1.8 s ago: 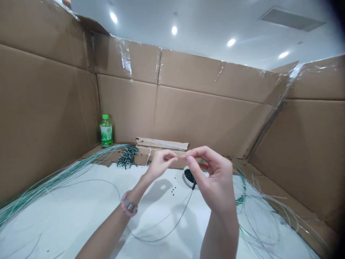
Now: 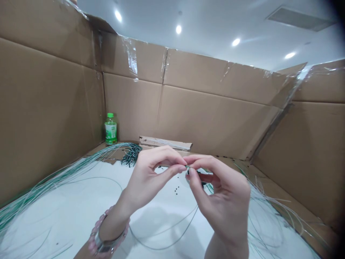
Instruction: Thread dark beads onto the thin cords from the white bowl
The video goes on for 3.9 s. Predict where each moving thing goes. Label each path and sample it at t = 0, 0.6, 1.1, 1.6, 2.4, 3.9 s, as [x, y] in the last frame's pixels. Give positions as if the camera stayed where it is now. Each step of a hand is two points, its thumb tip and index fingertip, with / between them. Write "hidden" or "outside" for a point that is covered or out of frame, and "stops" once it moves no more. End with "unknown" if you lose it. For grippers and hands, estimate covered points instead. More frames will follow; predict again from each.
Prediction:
left hand: [186, 168]/[187, 170] [188, 167]/[188, 169] [188, 162]/[185, 163] [186, 165]/[186, 165] stops
right hand: [190, 175]/[189, 176] [192, 175]/[192, 177] [187, 173]/[189, 174] [188, 173]/[190, 173] [191, 172]/[188, 175] [190, 169]/[186, 168]

